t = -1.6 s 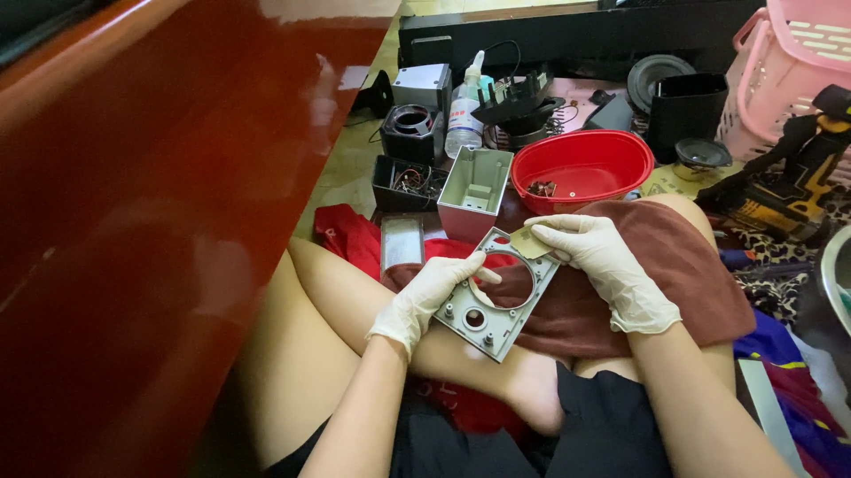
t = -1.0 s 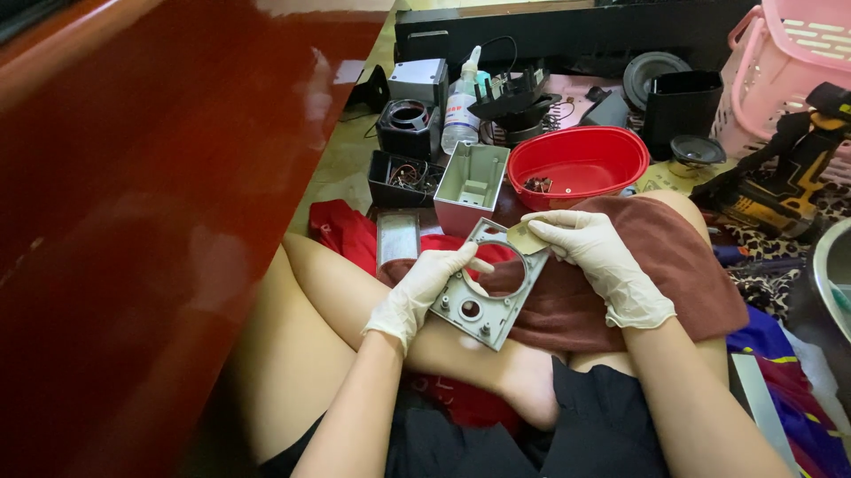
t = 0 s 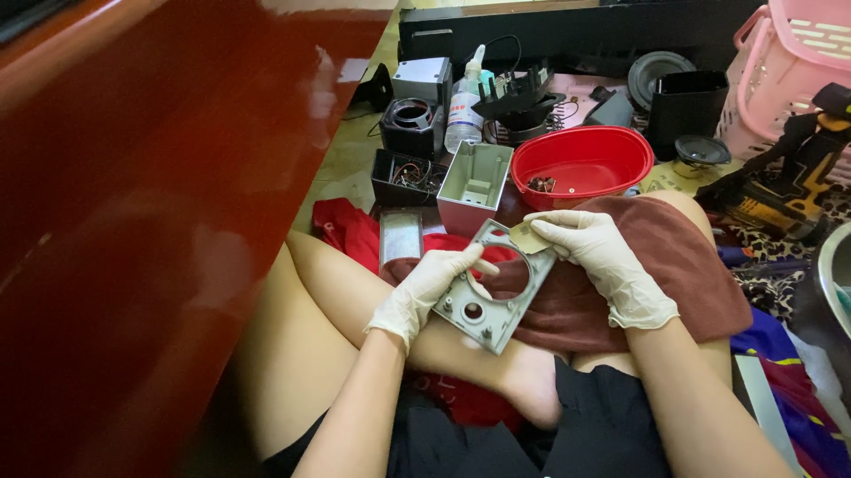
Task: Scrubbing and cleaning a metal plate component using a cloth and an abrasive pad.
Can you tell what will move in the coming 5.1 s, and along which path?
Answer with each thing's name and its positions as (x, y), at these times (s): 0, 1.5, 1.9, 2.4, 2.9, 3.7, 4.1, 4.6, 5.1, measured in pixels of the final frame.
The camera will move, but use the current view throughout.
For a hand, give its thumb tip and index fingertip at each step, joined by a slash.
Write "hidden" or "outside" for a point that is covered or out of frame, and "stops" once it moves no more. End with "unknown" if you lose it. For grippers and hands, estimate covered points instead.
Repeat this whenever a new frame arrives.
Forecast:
grey plate with round holes: (495, 287) (497, 296) (495, 290) (499, 299) (501, 321) (504, 320) (504, 312) stops
small yellowish abrasive pad: (529, 238) (529, 237) (528, 237) (529, 235) (526, 237) (518, 248) (512, 255) (516, 248) (520, 243)
left hand: (476, 247)/(492, 265) (482, 252)/(495, 267) (480, 252)/(492, 265) (487, 255)/(498, 268) (505, 278)/(507, 289) (505, 281)/(502, 293) (501, 271)/(501, 292) stops

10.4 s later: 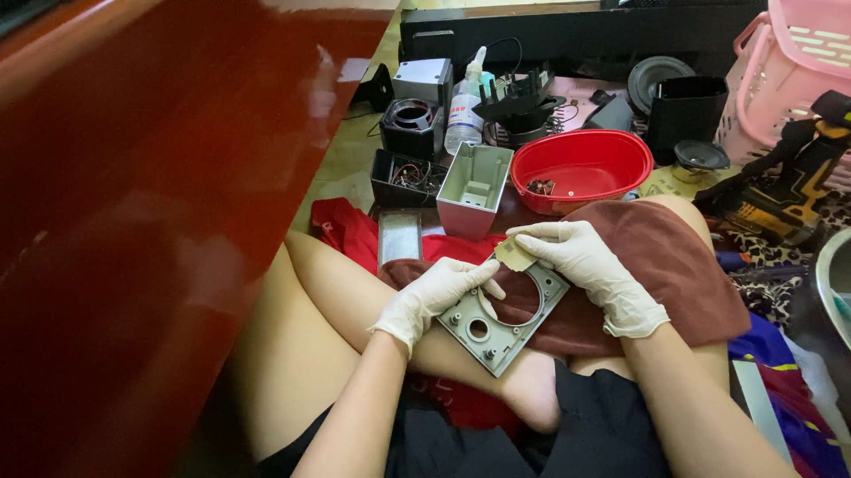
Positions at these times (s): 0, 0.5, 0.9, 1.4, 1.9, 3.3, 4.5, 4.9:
grey plate with round holes: (503, 311) (502, 303) (500, 301) (499, 298) (497, 293) (485, 279) (482, 265) (483, 265)
small yellowish abrasive pad: (515, 254) (516, 252) (519, 247) (523, 244) stops
left hand: (497, 265)/(499, 289) (488, 250)/(496, 285) (485, 248)/(496, 285) (484, 242)/(494, 279) (481, 241)/(491, 277) (459, 233)/(478, 264) (452, 227)/(469, 253) (451, 226)/(468, 254)
right hand: (521, 240)/(518, 230) (523, 237)/(522, 227) (523, 235)/(524, 224) (525, 233)/(524, 222) (529, 232)/(527, 222) (538, 225)/(537, 214) (529, 229)/(528, 207) (526, 231)/(526, 208)

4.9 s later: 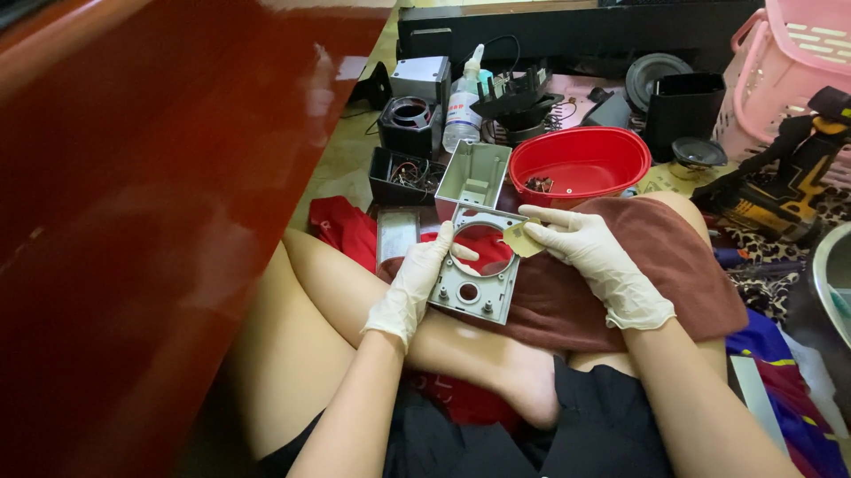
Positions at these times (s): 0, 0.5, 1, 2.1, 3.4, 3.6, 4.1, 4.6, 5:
small yellowish abrasive pad: (523, 239) (520, 240) (523, 233) (522, 235) (518, 237) (519, 237) (517, 239) (515, 235) (509, 251)
right hand: (524, 228)/(523, 205) (521, 232)/(523, 207) (525, 224)/(527, 204) (524, 223)/(527, 207) (522, 223)/(528, 205) (522, 223)/(528, 205) (520, 224)/(525, 209) (517, 225)/(514, 213) (505, 243)/(511, 211)

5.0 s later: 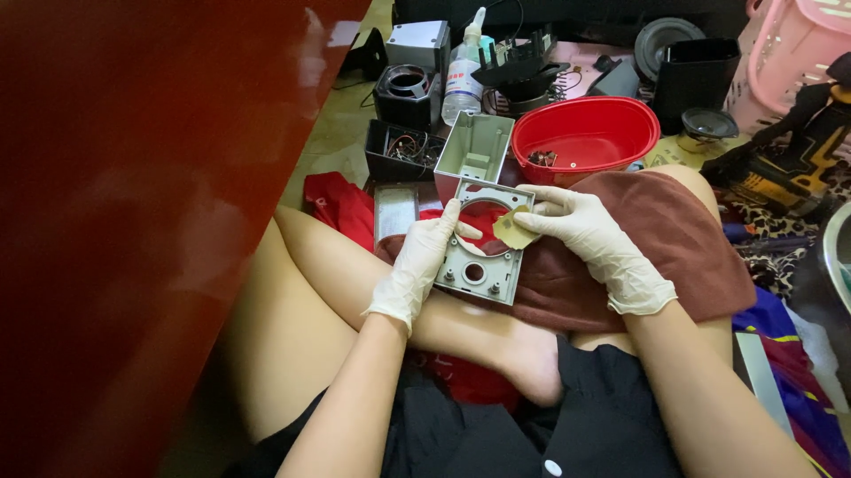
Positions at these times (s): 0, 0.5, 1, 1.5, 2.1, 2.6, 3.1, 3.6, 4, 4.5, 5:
small yellowish abrasive pad: (515, 228) (517, 212) (522, 205) (514, 213) (512, 213) (514, 212) (514, 210) (509, 205) (516, 202) (513, 202) (508, 196)
right hand: (511, 219)/(517, 187) (522, 202)/(523, 187) (526, 197)/(523, 188) (520, 210)/(520, 192) (518, 210)/(520, 193) (517, 211)/(522, 183) (514, 208)/(520, 181) (512, 210)/(513, 189) (499, 219)/(507, 186) (507, 222)/(515, 195) (513, 211)/(516, 200)

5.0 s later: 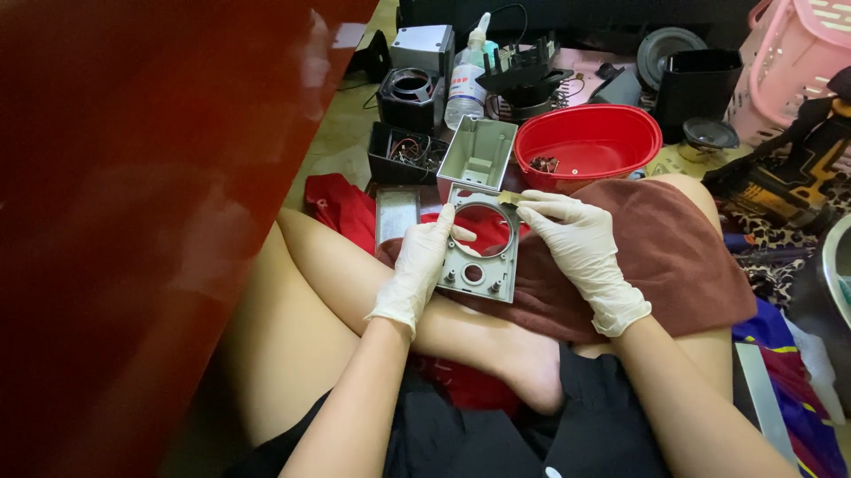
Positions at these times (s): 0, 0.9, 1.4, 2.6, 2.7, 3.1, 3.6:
grey plate with round holes: (480, 244) (476, 238) (473, 232) (470, 230) (471, 232) stops

